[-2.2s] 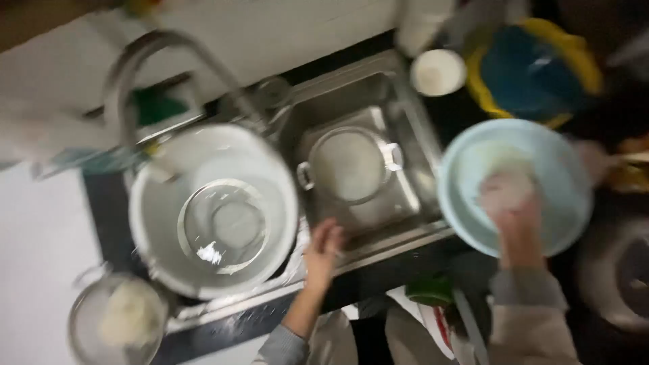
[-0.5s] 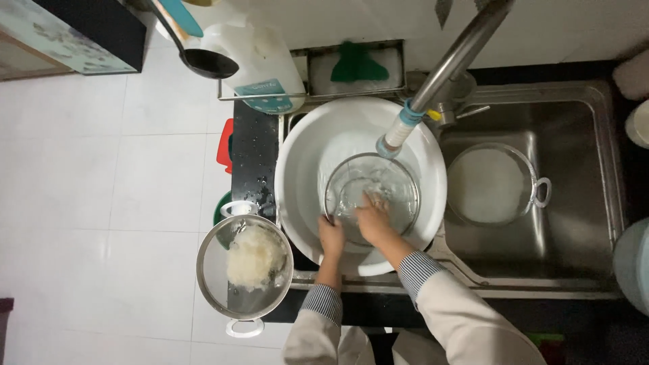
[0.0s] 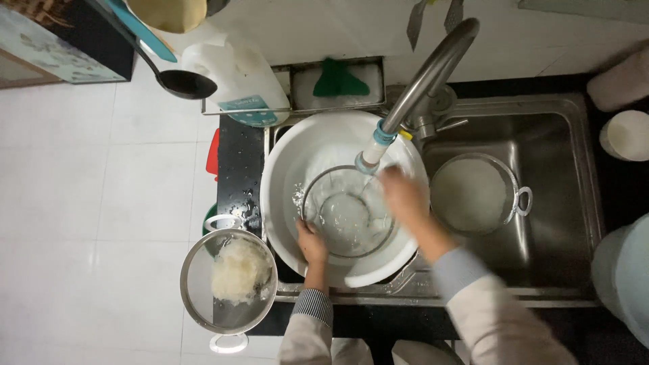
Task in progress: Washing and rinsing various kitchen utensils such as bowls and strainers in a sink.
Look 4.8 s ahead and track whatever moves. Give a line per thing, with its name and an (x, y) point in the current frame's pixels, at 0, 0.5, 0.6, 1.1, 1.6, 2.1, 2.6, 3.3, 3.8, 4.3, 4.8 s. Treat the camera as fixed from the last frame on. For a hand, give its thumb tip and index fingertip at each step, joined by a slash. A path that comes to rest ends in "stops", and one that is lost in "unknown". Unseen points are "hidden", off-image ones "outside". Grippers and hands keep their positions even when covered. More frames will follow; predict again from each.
round wire mesh strainer: (349, 211) (348, 209) (345, 205) (352, 217) (354, 209) (347, 201) (353, 197) (354, 195) (357, 195) (362, 200) (364, 208)
metal faucet lever: (453, 125) (449, 137) stops
left hand: (307, 225)/(305, 220) (308, 224)/(298, 213) (306, 224)/(295, 213) (308, 220)/(302, 204) (309, 217)/(304, 201) (309, 216)/(304, 201) (308, 212)/(304, 200) (312, 209)/(307, 198) (315, 209)/(310, 198) (312, 206)/(308, 194) (316, 210)/(313, 198)
right hand: (385, 186)/(385, 185) (435, 150)/(443, 146) (412, 162)/(414, 164) (346, 191)/(343, 176) (350, 170)/(351, 163) (351, 156)/(345, 158) (407, 167)/(403, 166) (377, 164)/(370, 144) (356, 148)/(349, 149) (357, 182)/(356, 150) (358, 174)/(361, 150)

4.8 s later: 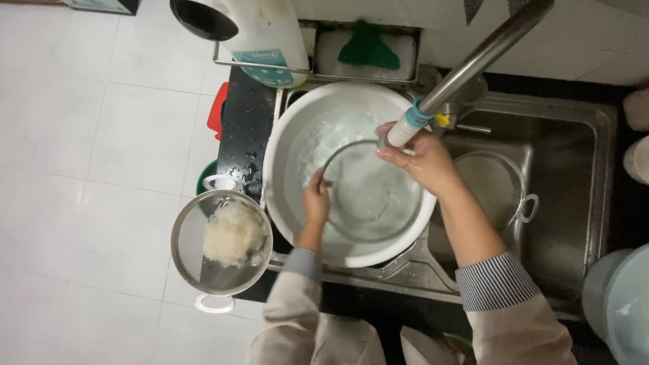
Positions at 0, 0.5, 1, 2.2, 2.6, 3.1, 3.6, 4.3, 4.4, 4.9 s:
round wire mesh strainer: (371, 191) (370, 196) (369, 192) (358, 170) (368, 189) (364, 186) (358, 172) (362, 177) (370, 184) (369, 189)

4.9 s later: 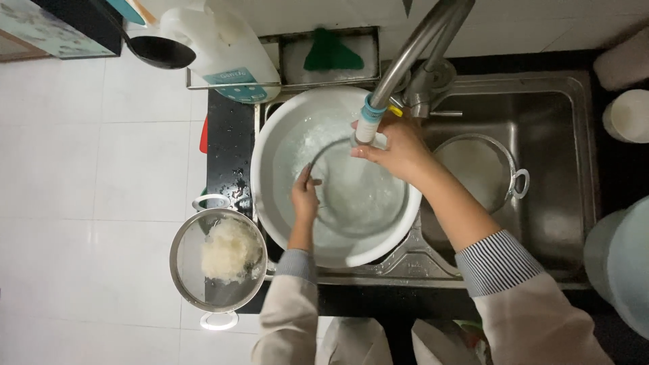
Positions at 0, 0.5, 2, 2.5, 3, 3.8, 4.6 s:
round wire mesh strainer: (358, 188) (355, 189) (356, 190) (357, 187) (356, 185) (344, 171) (337, 163)

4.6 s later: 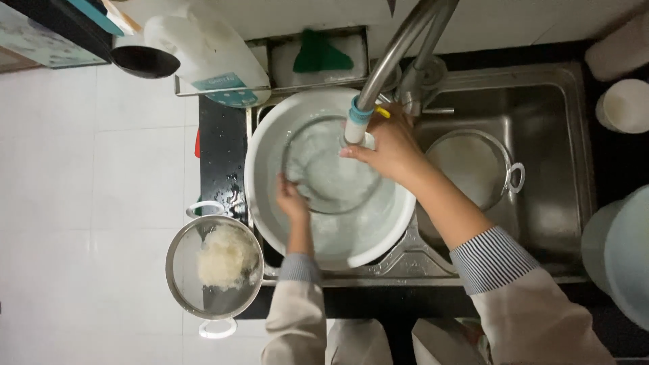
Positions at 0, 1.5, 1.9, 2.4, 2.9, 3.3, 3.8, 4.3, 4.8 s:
round wire mesh strainer: (332, 165) (340, 171) (343, 184) (336, 185) (340, 182) (339, 180) (335, 168) (338, 176) (337, 175)
handful of translucent white strands: hidden hidden hidden hidden (344, 180) (345, 182) (338, 170) stops
right hand: (338, 151)/(353, 125) (341, 154)/(349, 130) (338, 159)/(344, 137) (337, 146)/(348, 123) (337, 151)/(346, 125) (334, 149)/(353, 126) (332, 149)/(356, 125) (335, 151)/(352, 126) (337, 150)/(355, 121)

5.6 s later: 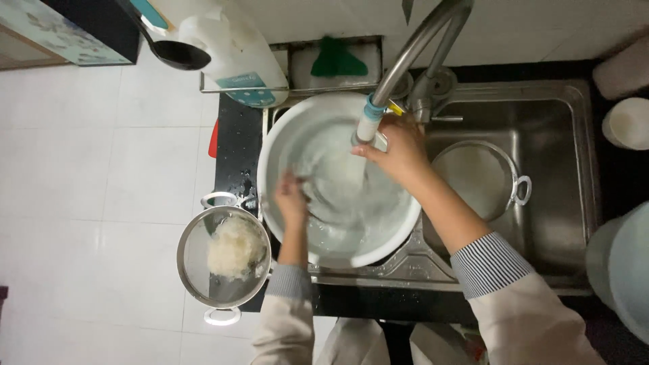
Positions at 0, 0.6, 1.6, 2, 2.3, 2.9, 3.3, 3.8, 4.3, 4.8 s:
round wire mesh strainer: (341, 174) (352, 187) (334, 166) (341, 197) (356, 211) (350, 208) (352, 210) (359, 212) (357, 214) (350, 214)
handful of translucent white strands: (345, 170) (345, 176) (350, 171) (350, 197) (354, 204) hidden hidden hidden hidden hidden
left hand: (293, 175)/(288, 165) (294, 177)/(290, 165) (284, 177)/(278, 165) (289, 197)/(283, 186) (302, 206)/(298, 189) (298, 206)/(293, 187) (316, 207)/(311, 187) (329, 208)/(325, 186) (330, 205)/(324, 186) (317, 203)/(310, 186)
right hand: (350, 147)/(368, 123) (352, 147)/(368, 123) (453, 111)/(456, 116) (414, 130)/(428, 125) (339, 204)/(335, 191) (344, 229)/(337, 208) (340, 212)/(348, 192) (348, 219)/(356, 207) (357, 233)/(356, 225) (352, 237)/(356, 234)

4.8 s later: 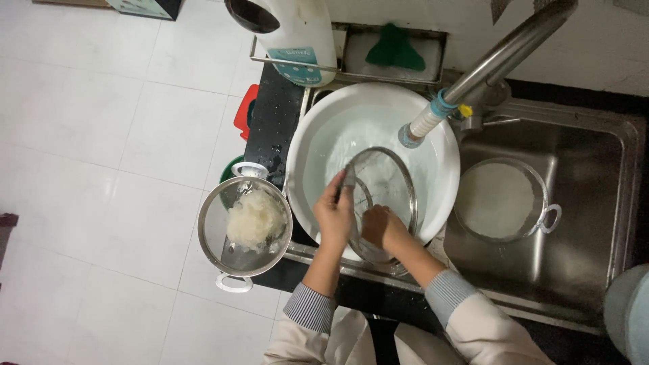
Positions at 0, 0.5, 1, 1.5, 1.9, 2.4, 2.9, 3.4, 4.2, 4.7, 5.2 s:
round wire mesh strainer: (379, 206) (376, 190) (379, 194) (380, 199) (372, 202) (375, 202) (376, 197) (377, 195) (374, 190) (359, 192) (385, 204)
handful of translucent white strands: hidden (387, 203) (389, 186) (286, 199) (249, 213) hidden hidden hidden hidden hidden hidden
light blue plastic basin: (632, 312) (632, 312) (632, 312) (632, 312) (632, 312) (632, 312) (632, 312) (632, 312) (632, 312) outside outside
left hand: (348, 189)/(344, 171) (326, 184)/(323, 168) (332, 205)/(325, 195) (337, 203)/(329, 191) (337, 205)/(331, 192) (341, 202)/(333, 191) (332, 199)/(325, 188) (331, 196)/(328, 185) (330, 194)/(329, 189) (326, 196)/(325, 192) (390, 209)/(382, 192)
right hand: (368, 230)/(373, 227) (388, 188)/(379, 186) (388, 166)/(379, 171) (288, 180)/(286, 176) (239, 233)/(235, 219) (235, 214)/(234, 210) (352, 191)/(355, 184) (363, 215)/(364, 205) (393, 219)/(397, 217) (625, 327)/(589, 312) (600, 363)/(611, 350)

